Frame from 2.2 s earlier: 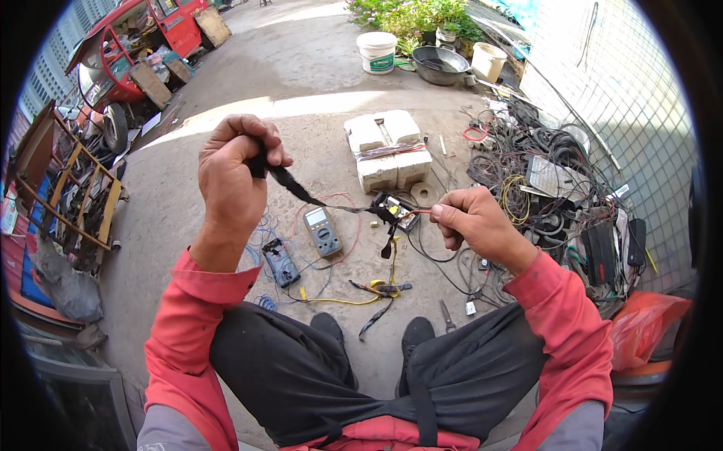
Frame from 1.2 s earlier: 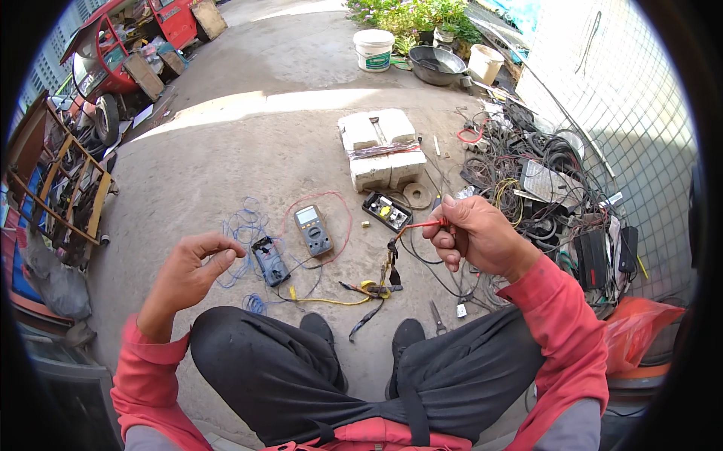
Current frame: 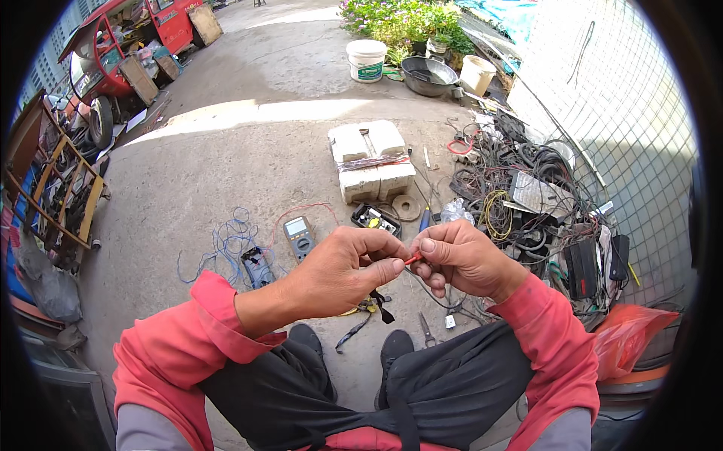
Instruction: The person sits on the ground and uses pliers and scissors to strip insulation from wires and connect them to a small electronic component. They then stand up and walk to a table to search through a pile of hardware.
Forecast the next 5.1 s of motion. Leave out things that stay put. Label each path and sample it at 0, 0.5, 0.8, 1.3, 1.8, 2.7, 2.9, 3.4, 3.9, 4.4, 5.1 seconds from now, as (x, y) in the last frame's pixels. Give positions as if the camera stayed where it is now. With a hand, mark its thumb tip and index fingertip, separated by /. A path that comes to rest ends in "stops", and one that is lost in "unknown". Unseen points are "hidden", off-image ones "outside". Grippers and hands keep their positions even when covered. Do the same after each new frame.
short red wire with small component: (411, 260) (409, 261) (408, 260) (406, 254) (409, 252) (407, 254) (407, 253) (409, 250) (408, 248) (410, 243) (409, 242)
left hand: (404, 269)/(409, 260) (400, 265)/(406, 262) (399, 264)/(406, 261) (395, 259)/(402, 257) (399, 262)/(404, 260) (400, 261)/(403, 262) (400, 260)/(403, 260) (400, 257)/(404, 256) stops
right hand: (426, 240)/(414, 257) (421, 242)/(409, 255) (420, 240)/(408, 254) (423, 234)/(409, 244) (424, 235)/(412, 242) (419, 236)/(411, 245) (421, 235)/(413, 244) (423, 232)/(415, 241) (424, 230)/(416, 238) (428, 225)/(419, 233) (428, 223)/(418, 230)

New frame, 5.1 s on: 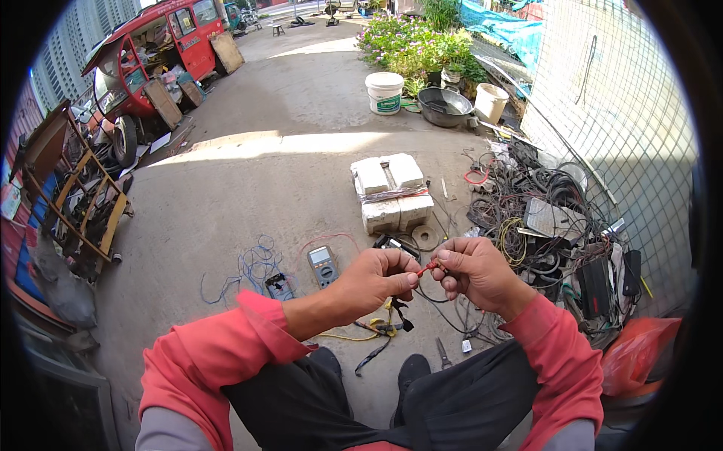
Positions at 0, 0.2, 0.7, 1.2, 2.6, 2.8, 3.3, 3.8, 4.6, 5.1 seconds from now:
short red wire with small component: (427, 268) (429, 268) (417, 260) (404, 252) (404, 246) (404, 247) (411, 242) (410, 240) (416, 244) (417, 253)
large metal scissors: (444, 359) (444, 359) (444, 359) (444, 359) (446, 355) (452, 352) (489, 288) (430, 270) (433, 268) (436, 278)
left hand: (419, 277)/(421, 278) (420, 279)/(421, 279) (406, 273)/(409, 270) (395, 262)/(397, 265) (396, 254)/(398, 260) (396, 256)/(399, 260) (402, 255)/(405, 256) (403, 253)/(404, 255) (406, 260)/(407, 261) (407, 271)/(411, 233)
right hand: (443, 251)/(435, 258) (447, 250)/(438, 258) (491, 257)/(493, 273) (446, 377)/(454, 381) (443, 380)/(453, 380) (452, 375)/(462, 374) (489, 313)/(500, 301) (440, 297)/(457, 285) (428, 299)/(450, 288) (429, 311)/(454, 304)

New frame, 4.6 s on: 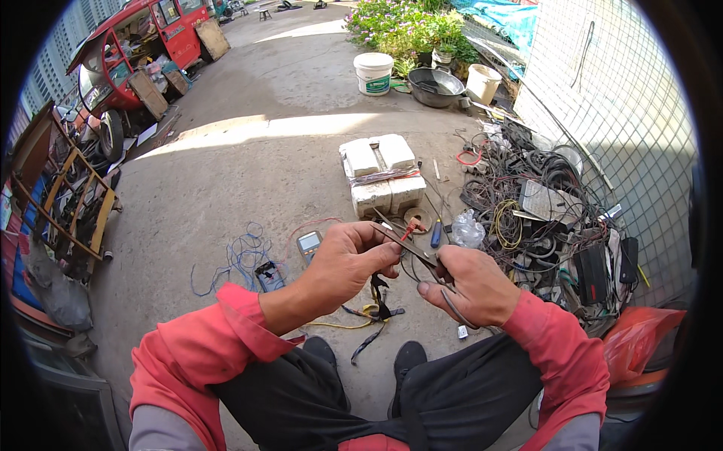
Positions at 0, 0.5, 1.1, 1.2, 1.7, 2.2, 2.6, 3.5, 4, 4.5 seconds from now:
short red wire with small component: (409, 230) (410, 241) (403, 259) (403, 259) (403, 263) (403, 263) (405, 261) (399, 251) (420, 274) (421, 288)
large metal scissors: (432, 264) (435, 277) (432, 291) (432, 291) (433, 292) (434, 292) (433, 293) (436, 292) (483, 221) (453, 244)
left hand: (398, 248)/(399, 249) (400, 260)/(404, 218) (394, 280)/(413, 244) (395, 280)/(414, 245) (396, 285)/(414, 249) (395, 285)/(413, 248) (397, 284)/(412, 245) (394, 278)/(409, 232) (407, 294)/(432, 256) (414, 295)/(431, 250)
right hand: (423, 290)/(446, 276) (425, 302)/(450, 293) (428, 313)/(445, 302) (429, 313)/(444, 301) (428, 315)/(442, 300) (430, 318)/(438, 302) (430, 319)/(430, 303) (436, 319)/(444, 309) (436, 261)/(437, 259) (426, 278)/(435, 264)

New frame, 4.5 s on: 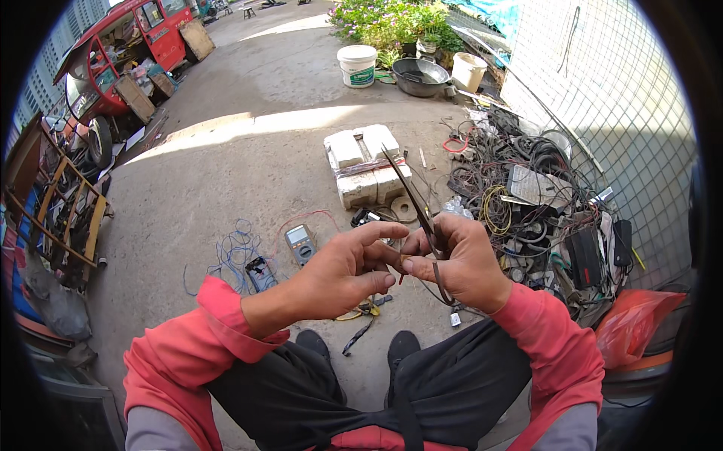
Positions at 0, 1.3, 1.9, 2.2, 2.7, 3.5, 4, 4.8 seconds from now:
short red wire with small component: (402, 274) (408, 261) (434, 247) (427, 246) (411, 259) (410, 260) (420, 252) (414, 258)
large metal scissors: (426, 225) (441, 212) (474, 202) (469, 205) (453, 213) (441, 212) (443, 208) (428, 213)
left hand: (395, 281)/(411, 236) (403, 265)/(401, 277) (387, 268)/(387, 272) (390, 287)/(387, 273) (403, 269)/(404, 265) (400, 264)/(401, 265) (395, 252)/(396, 251) (409, 264)/(415, 255)
right hand: (407, 264)/(416, 250) (416, 253)/(416, 248) (444, 229)/(442, 229) (436, 240)/(435, 234) (419, 258)/(423, 245) (423, 250)/(421, 251) (430, 240)/(428, 242) (423, 252)/(416, 257)

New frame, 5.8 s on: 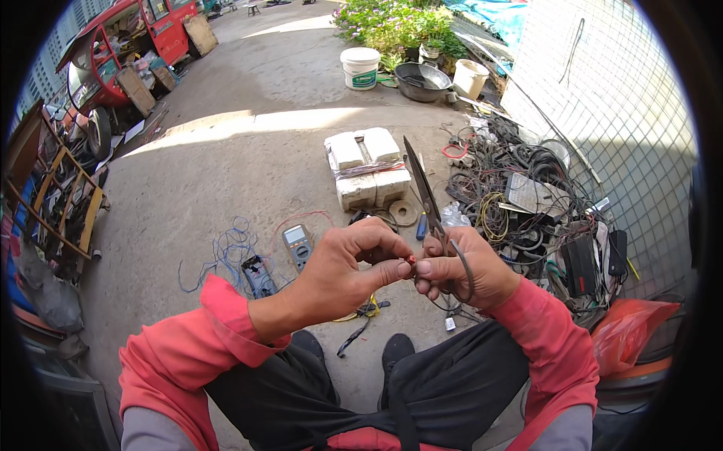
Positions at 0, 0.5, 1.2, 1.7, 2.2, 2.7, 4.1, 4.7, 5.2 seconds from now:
short red wire with small component: (411, 260) (409, 260) (411, 260) (411, 258) (405, 253) (400, 245) (389, 244) (389, 240) (395, 243)
left hand: (406, 270)/(407, 261) (408, 272)/(409, 263) (407, 275)/(410, 265) (408, 269)/(411, 262) (403, 262)/(403, 257) (396, 251)/(398, 254) (383, 236)/(395, 253) (380, 230)/(393, 248) (388, 240)/(395, 255)
right hand: (423, 263)/(425, 258) (420, 265)/(424, 262) (422, 266)/(426, 261) (420, 267)/(425, 261) (423, 262)/(427, 257) (425, 260)/(431, 256) (433, 245)/(429, 249) (432, 242)/(438, 247) (435, 241)/(436, 246)

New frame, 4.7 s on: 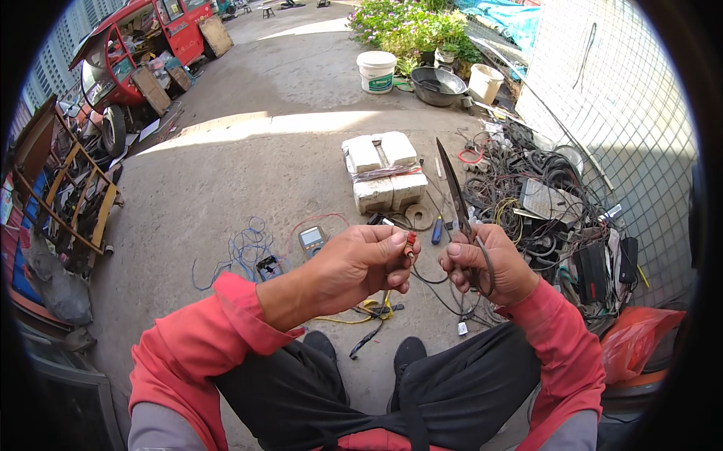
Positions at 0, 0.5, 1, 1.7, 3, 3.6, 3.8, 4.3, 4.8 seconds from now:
short red wire with small component: (410, 242) (416, 246) (416, 253) (352, 236) (364, 254) (346, 243) (344, 245) (329, 254) (313, 258)
large metal scissors: (464, 221) (465, 219) (475, 219) (464, 309) (437, 339) stops
left hand: (402, 232)/(414, 250) (410, 242)/(415, 257) (411, 253)/(417, 254) (346, 239)/(351, 242) (357, 256)/(362, 253) (340, 246)/(343, 242) (337, 250)/(340, 246) (319, 256)/(324, 251) (305, 260)/(308, 254)
right hand: (452, 245)/(457, 250) (454, 244)/(454, 250) (460, 240)/(464, 249) (455, 312)/(465, 319) (443, 353)/(450, 356) (448, 342)/(454, 345) (456, 330)/(460, 332) (487, 269)/(490, 281) (450, 217)/(455, 246)

